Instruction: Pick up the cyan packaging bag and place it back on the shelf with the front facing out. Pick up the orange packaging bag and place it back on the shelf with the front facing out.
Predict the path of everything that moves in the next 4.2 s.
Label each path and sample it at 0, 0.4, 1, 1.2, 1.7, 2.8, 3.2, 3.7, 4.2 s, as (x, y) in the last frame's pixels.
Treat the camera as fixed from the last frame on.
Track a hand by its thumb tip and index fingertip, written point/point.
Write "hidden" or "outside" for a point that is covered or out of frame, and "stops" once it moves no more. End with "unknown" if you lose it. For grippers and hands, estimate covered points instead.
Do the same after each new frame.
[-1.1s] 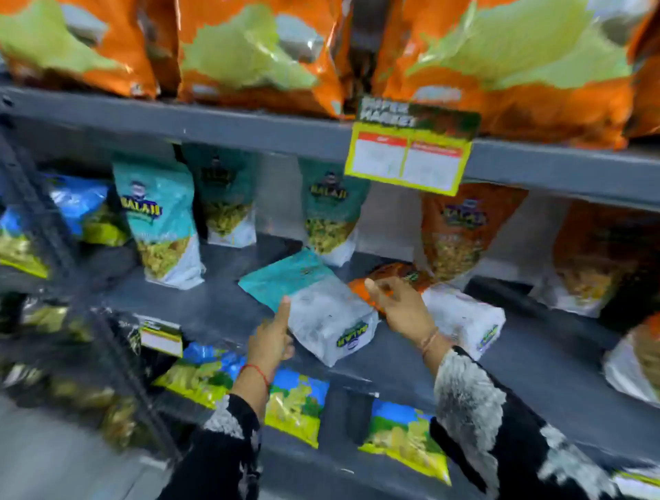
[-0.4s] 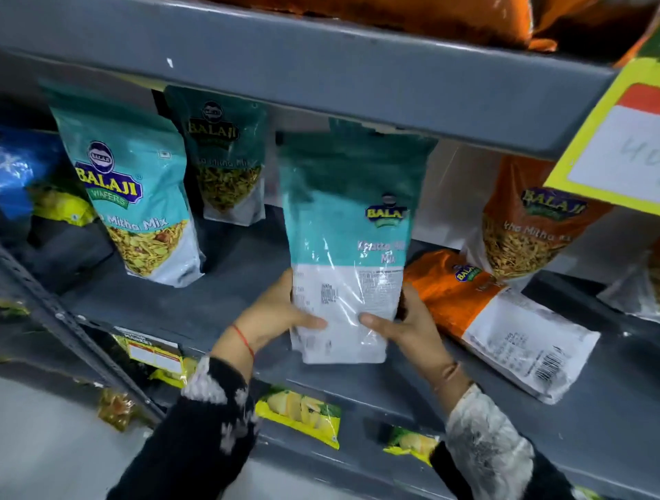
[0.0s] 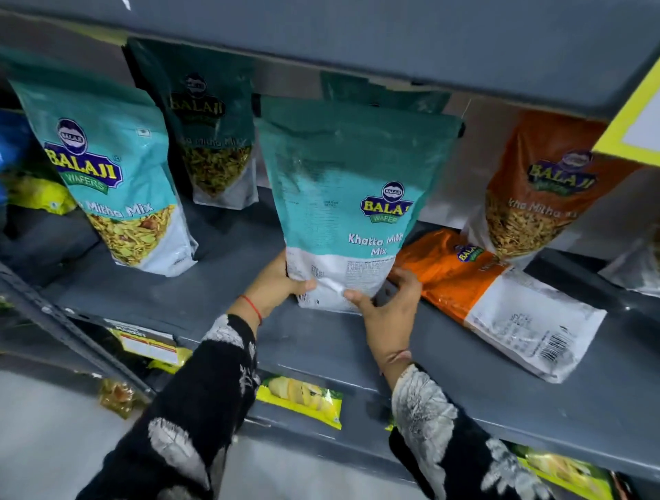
orange Balaji snack pouch: (497, 301) (497, 301) (497, 301) (497, 301) (488, 303) (564, 252) (560, 254) (559, 244) (598, 330)
left hand: (314, 288)/(314, 259) (320, 320)/(304, 287) (316, 299)/(300, 256) (317, 297)/(306, 258) (527, 327)/(533, 337) (587, 343)/(551, 306) (500, 321)/(499, 284) (503, 333)/(490, 294) (516, 424)/(491, 375)
right hand: (346, 291)/(385, 268) (336, 321)/(361, 272) (351, 299)/(366, 270) (353, 304)/(374, 269) (554, 287)/(536, 279) (528, 362)/(549, 334) (567, 347)/(564, 321) (539, 343)/(551, 305) (557, 430)/(575, 383)

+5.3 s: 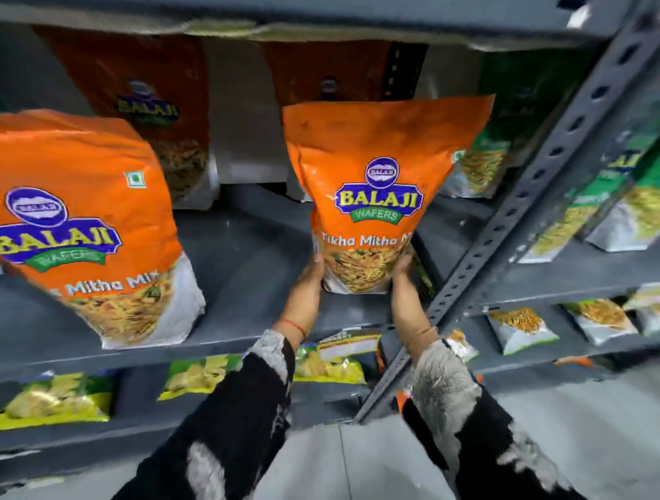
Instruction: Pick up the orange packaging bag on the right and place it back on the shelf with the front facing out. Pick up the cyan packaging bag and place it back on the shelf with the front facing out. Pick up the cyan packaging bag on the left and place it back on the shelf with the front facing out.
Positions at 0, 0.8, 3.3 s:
orange Balaji snack pouch: (375, 198) (369, 247) hidden
left hand: (320, 255)/(328, 261) (98, 384)/(109, 382) outside
right hand: (398, 249)/(386, 240) (126, 448)/(159, 397) outside

